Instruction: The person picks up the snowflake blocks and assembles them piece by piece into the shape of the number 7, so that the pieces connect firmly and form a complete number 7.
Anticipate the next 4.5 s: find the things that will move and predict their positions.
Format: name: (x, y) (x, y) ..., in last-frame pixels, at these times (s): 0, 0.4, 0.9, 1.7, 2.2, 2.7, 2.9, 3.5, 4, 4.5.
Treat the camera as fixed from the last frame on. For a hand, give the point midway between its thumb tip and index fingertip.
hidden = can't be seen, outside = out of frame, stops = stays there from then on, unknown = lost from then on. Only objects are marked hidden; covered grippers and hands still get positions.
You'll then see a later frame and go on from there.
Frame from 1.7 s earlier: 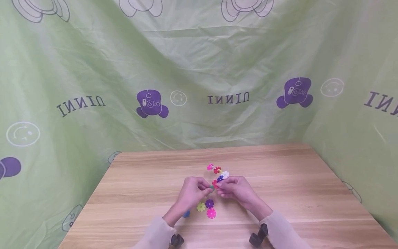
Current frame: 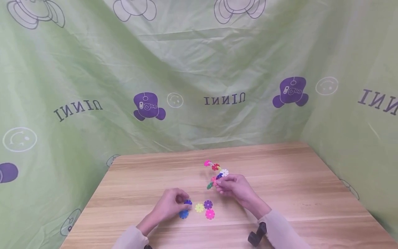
dark blue snowflake block: (188, 203) (188, 203) (188, 203) (194, 197) (203, 192) (205, 191) stops
left hand: (190, 205) (190, 206) (190, 207) (193, 196) (201, 192) (204, 191) (204, 190) stops

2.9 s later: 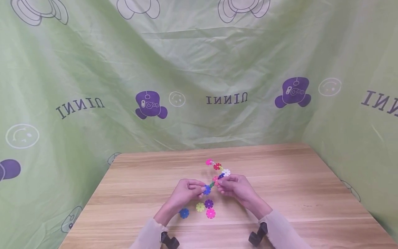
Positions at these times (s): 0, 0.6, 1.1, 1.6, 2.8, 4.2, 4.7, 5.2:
green snowflake block: (212, 185) (214, 184) (213, 184) (212, 183) (217, 180) stops
dark blue snowflake block: (207, 190) (208, 190) (208, 188) (208, 188) (212, 186) (213, 184) stops
light blue snowflake block: (179, 210) (179, 210) (179, 210) (179, 210) (179, 210) (178, 205) (196, 194) (207, 189)
left hand: (206, 189) (207, 188) (207, 188) (207, 187) (202, 187) (177, 208) (195, 196) (206, 192)

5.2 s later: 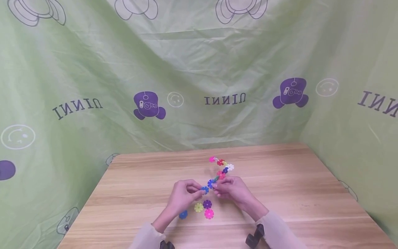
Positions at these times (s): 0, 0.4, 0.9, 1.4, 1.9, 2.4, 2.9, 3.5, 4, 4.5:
light blue snowflake block: (183, 214) (183, 214) (183, 214) (183, 214) (183, 214) (183, 214) (183, 213) (183, 213) (193, 200) (201, 195)
left hand: (204, 193) (205, 191) (208, 191) (209, 191) (206, 194) (193, 205) (185, 215) (184, 217) (193, 200) (201, 194)

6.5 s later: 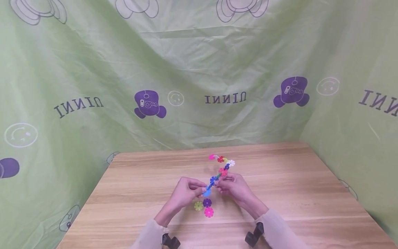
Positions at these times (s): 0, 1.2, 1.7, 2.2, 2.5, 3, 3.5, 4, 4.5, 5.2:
multicolored snowflake block assembly: (227, 167) (224, 158) (228, 157) (229, 158) (232, 158) (233, 159) (233, 159) (235, 158) (236, 159) (238, 160)
green snowflake block: (219, 176) (219, 166) (223, 165) (224, 165) (226, 165) (227, 165) (227, 166) (228, 165) stops
dark blue snowflake block: (214, 180) (216, 172) (220, 169) (221, 170) (222, 170) (223, 170) stops
light blue snowflake block: (210, 185) (213, 179) (218, 176) (218, 176) (219, 176) stops
light blue snowflake block: (207, 192) (211, 185) (215, 180) stops
purple snowflake block: (207, 203) (207, 203) (207, 203) (207, 203) (208, 201) (207, 201) (209, 186) (210, 184) (213, 182) (214, 183)
left hand: (206, 190) (211, 183) (212, 189) (210, 205) (210, 206) (209, 204) (209, 189) (210, 187) (212, 186) (214, 186)

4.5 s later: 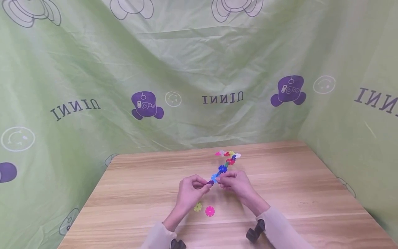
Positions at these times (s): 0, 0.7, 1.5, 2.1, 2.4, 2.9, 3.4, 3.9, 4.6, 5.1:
yellow snowflake block: (198, 207) (198, 207) (198, 207) (198, 207) (198, 207) (197, 206) (197, 208) (200, 204) (206, 190) (208, 190)
left hand: (210, 187) (212, 187) (212, 186) (201, 203) (199, 211) (197, 211) (197, 212) (198, 204) (204, 190) (207, 189)

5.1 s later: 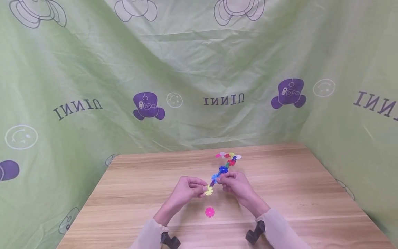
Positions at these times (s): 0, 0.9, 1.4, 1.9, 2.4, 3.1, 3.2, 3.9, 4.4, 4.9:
multicolored snowflake block assembly: (234, 159) (230, 157) (228, 154) (229, 156) (230, 155) stops
purple snowflake block: (212, 183) (211, 180) (211, 179) (214, 180) (216, 178) stops
yellow snowflake block: (208, 190) (208, 187) (209, 184) (212, 184) (213, 184) stops
pink snowflake block: (210, 212) (210, 212) (210, 212) (210, 212) (210, 212) (209, 212) (209, 211) (209, 198) (206, 187) (208, 186)
left hand: (207, 189) (206, 184) (207, 183) (210, 188) (209, 212) (211, 216) (211, 216) (210, 200) (206, 190) (208, 190)
right hand: (219, 181) (216, 180) (212, 187) (215, 187) (216, 185) stops

